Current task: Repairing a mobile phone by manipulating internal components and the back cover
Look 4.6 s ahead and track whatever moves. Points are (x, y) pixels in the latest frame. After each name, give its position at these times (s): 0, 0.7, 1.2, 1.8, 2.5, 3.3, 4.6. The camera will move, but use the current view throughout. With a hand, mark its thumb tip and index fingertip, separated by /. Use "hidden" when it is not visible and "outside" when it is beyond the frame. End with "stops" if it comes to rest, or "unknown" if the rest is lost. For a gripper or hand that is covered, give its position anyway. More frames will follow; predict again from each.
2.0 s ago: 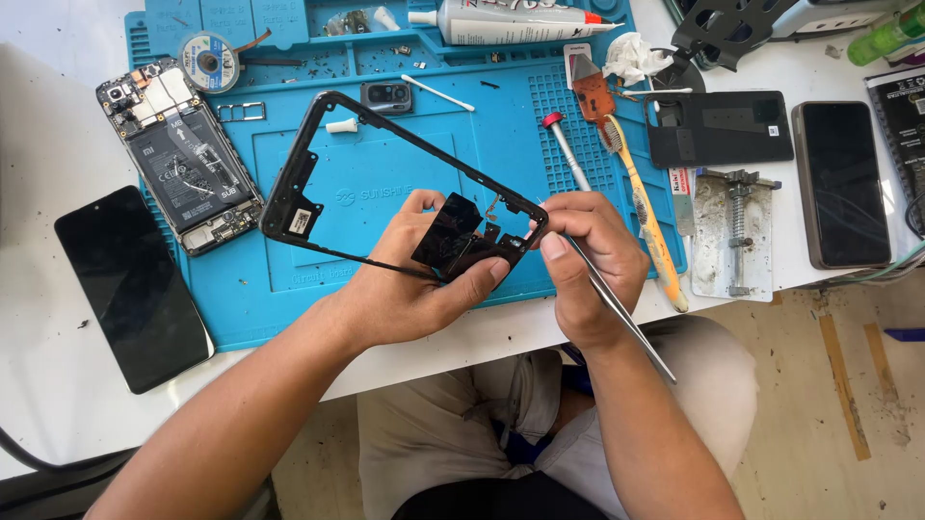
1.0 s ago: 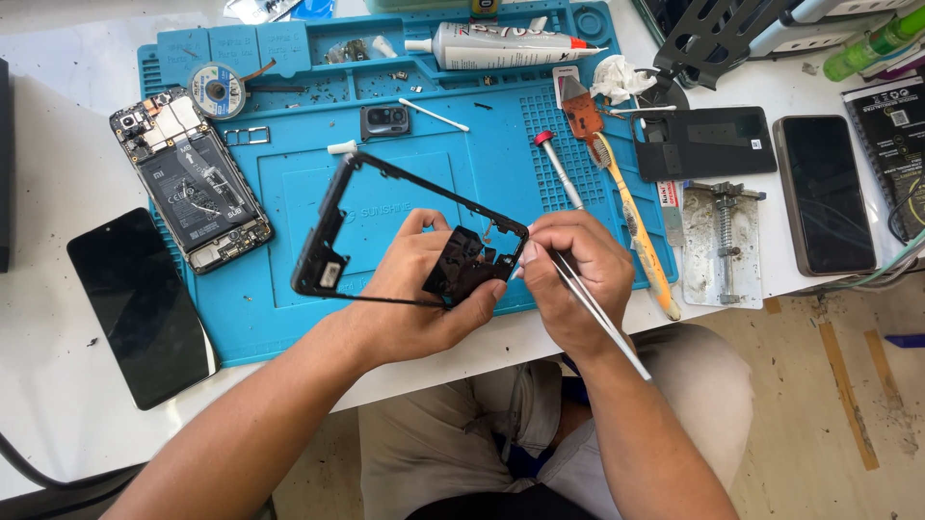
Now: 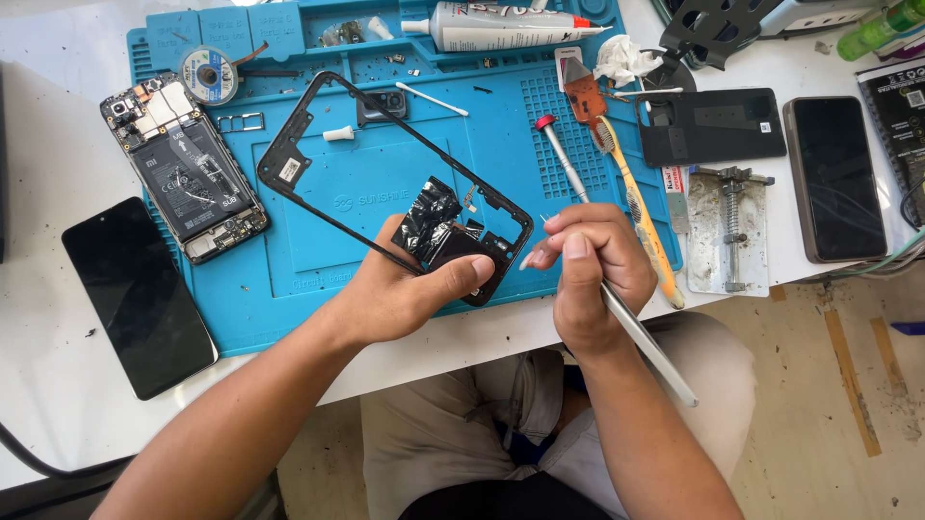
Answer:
black phone midframe: (393, 188) (427, 191) (431, 203) (419, 188) (420, 179) (415, 176) (411, 166)
metal tweezers: (633, 326) (583, 319) (569, 326) (544, 327) (571, 300) (567, 312) (576, 306)
left hand: (492, 261)/(474, 285) (493, 261)/(447, 298) (490, 260)/(453, 304) (485, 256)/(458, 293) (483, 263)/(452, 294) (479, 258)/(454, 280) (478, 254)/(457, 278)
right hand: (580, 238)/(556, 256) (520, 265)/(544, 277) (509, 272)/(534, 294) (508, 266)/(520, 289) (512, 244)/(533, 266) (502, 262)/(526, 277) (506, 259)/(530, 274)

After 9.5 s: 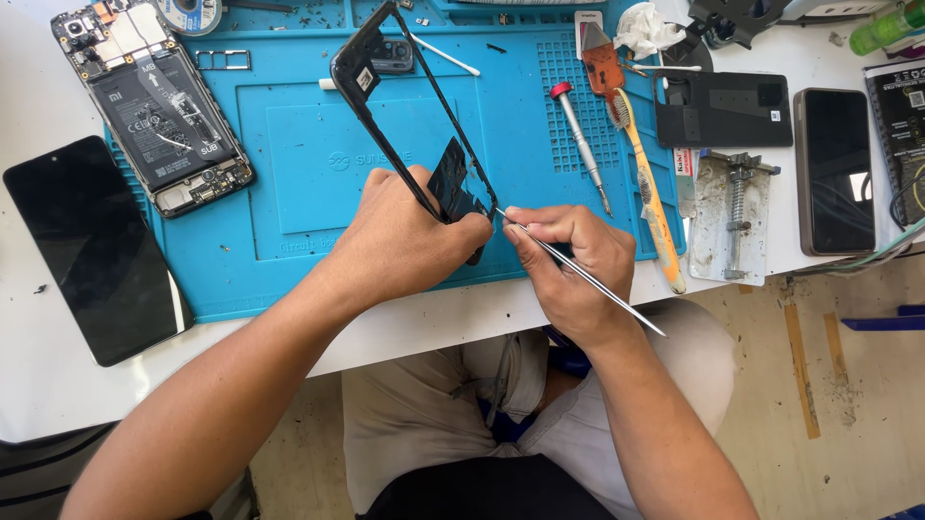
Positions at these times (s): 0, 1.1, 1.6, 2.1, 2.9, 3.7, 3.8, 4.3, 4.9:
black phone midframe: (413, 117) (413, 118) (417, 123) (412, 122) (430, 169) (429, 202) (427, 206) (430, 170) (415, 152)
metal tweezers: (581, 273) (577, 277) (572, 282) (582, 270) (644, 300) (651, 374) (652, 406) (789, 481) (794, 463)
left hand: (482, 222)/(455, 236) (473, 228)/(454, 247) (478, 227)/(457, 247) (477, 229)/(451, 257) (523, 254)/(478, 272) (503, 231)/(460, 254) (501, 228)/(458, 251) (513, 244)/(466, 262) (505, 244)/(491, 221)
right hand: (513, 225)/(534, 239) (505, 229)/(527, 243) (502, 228)/(524, 244) (511, 218)/(533, 232) (569, 211)/(556, 233) (565, 286)/(565, 306) (566, 321)/(577, 315) (731, 376)/(717, 376) (744, 378)/(759, 372)

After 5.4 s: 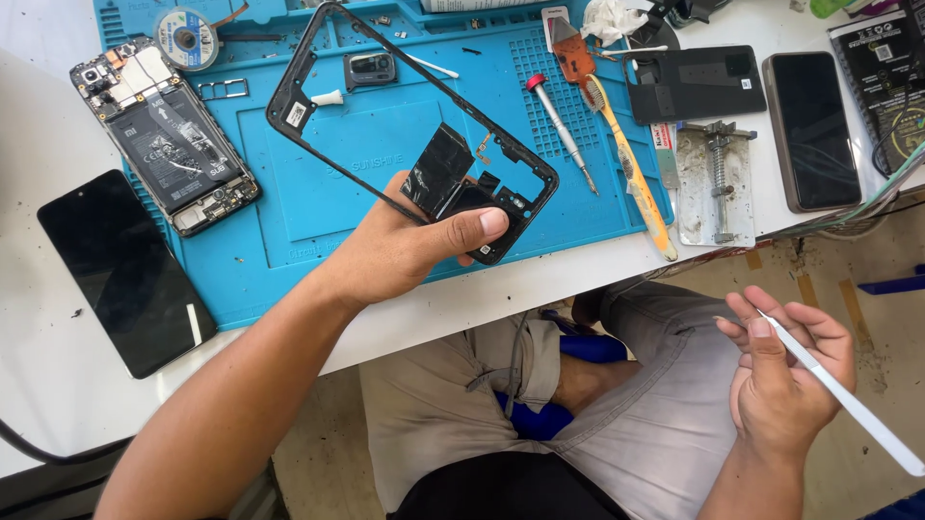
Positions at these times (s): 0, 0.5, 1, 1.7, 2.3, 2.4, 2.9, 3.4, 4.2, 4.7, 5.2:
black phone midframe: (412, 134) (426, 142) (445, 160) outside outside outside outside outside stops
metal tweezers: (838, 393) (817, 338) (796, 330) (821, 334) (831, 339) (832, 339) (830, 342) (823, 341) (816, 343) (798, 323) (753, 251)
black phone back cover: (695, 84) (695, 84) (695, 84) (695, 84) (695, 84) (695, 84) (695, 84) (695, 84) (695, 84) (707, 83) (724, 51)
left hand: (500, 219)/(489, 225) (516, 240)/(479, 256) (521, 269)/(494, 276) (400, 36)/(375, 60) outside outside (321, 0)/(338, 20) (407, 26)/(417, 62) (672, 97)/(678, 58) (640, 88)/(655, 68) (684, 39)/(657, 74)
right hand: (758, 315)/(792, 309) (756, 315)/(769, 312) (741, 309)/(750, 306) (729, 306)/(731, 301) (730, 310)/(733, 305) (731, 311)/(734, 304) (731, 314)/(735, 309) (726, 315)/(730, 307) (725, 318)/(726, 312) (731, 319)/(729, 298) (732, 307)/(705, 278)

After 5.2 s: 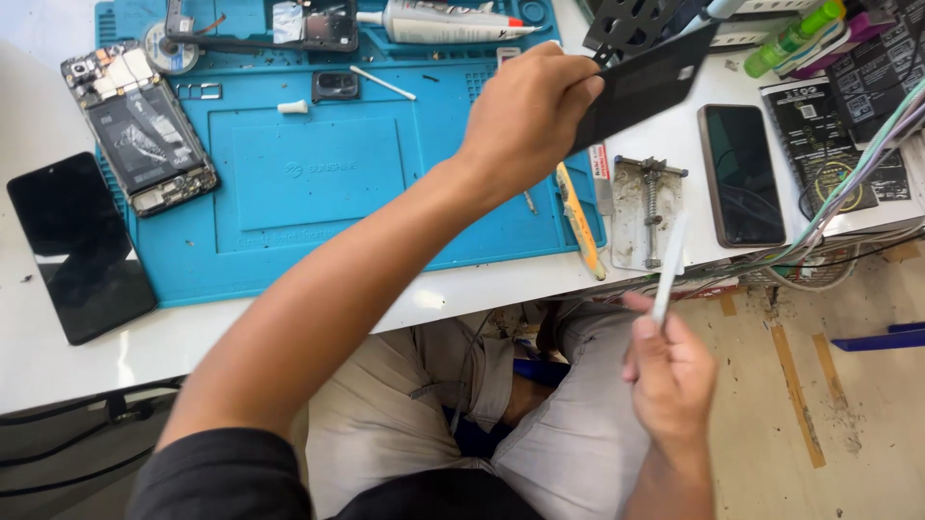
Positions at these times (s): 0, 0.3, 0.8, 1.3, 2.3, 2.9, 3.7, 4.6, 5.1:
metal tweezers: (668, 274) (635, 222) (696, 218) (611, 199) (597, 204) stops
black phone back cover: (633, 92) (531, 153) (499, 214) (493, 203) (462, 157) (483, 208) (458, 166) (470, 167) (475, 163)
left hand: (594, 79)/(575, 108) (460, 115)/(449, 162) (429, 156)/(429, 199) (414, 148)/(432, 144) (457, 189)/(461, 206) (458, 207)/(461, 236) (434, 177)/(461, 190) (427, 185)/(464, 193) (433, 185)/(470, 201)
right hand: (644, 324)/(628, 299) (619, 229)/(628, 242) (652, 199)/(647, 198) (553, 174)/(553, 174) (495, 226)/(498, 251) (485, 279)/(493, 289) (481, 350)/(497, 325) (581, 325)/(597, 309) (580, 338)/(587, 300)

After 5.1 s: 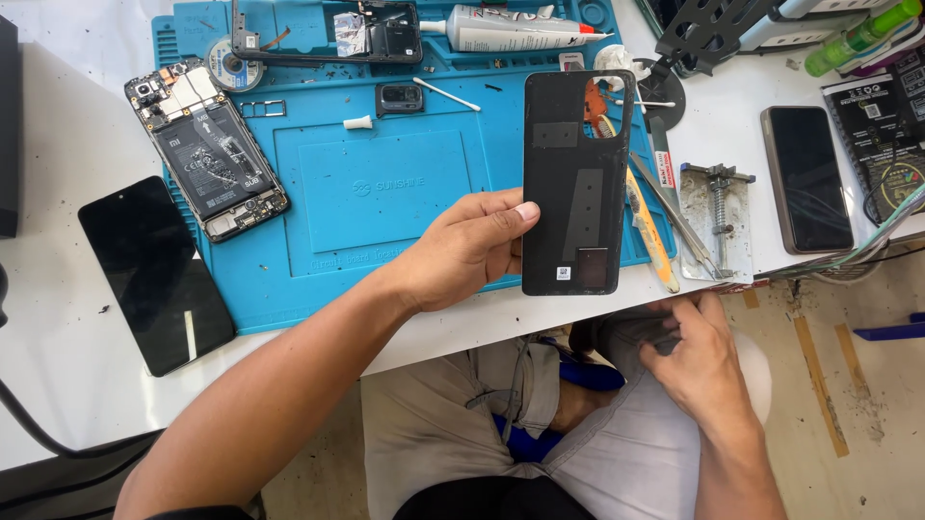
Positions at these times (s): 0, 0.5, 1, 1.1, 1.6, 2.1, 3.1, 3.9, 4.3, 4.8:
black phone back cover: (575, 183) (579, 186) (580, 188) (583, 188) (580, 193) (573, 169) (493, 171) (475, 152) (477, 149) (476, 132)
left hand: (536, 209)/(569, 222) (539, 211)/(573, 224) (541, 211)/(582, 223) (539, 213)/(574, 224) (537, 214)/(575, 222) (539, 211)/(577, 217) (533, 206)/(556, 200) (526, 187)/(531, 225) (518, 195)/(527, 221) (499, 191)/(511, 202)
right hand: (646, 348)/(652, 309) (678, 319)/(657, 309) (589, 388)/(573, 383) (575, 393)/(574, 385) (540, 378)/(551, 324) (585, 290)/(575, 283) (563, 217)/(549, 224) (572, 208)/(554, 208) (563, 199)/(557, 212) (593, 217)/(591, 250)

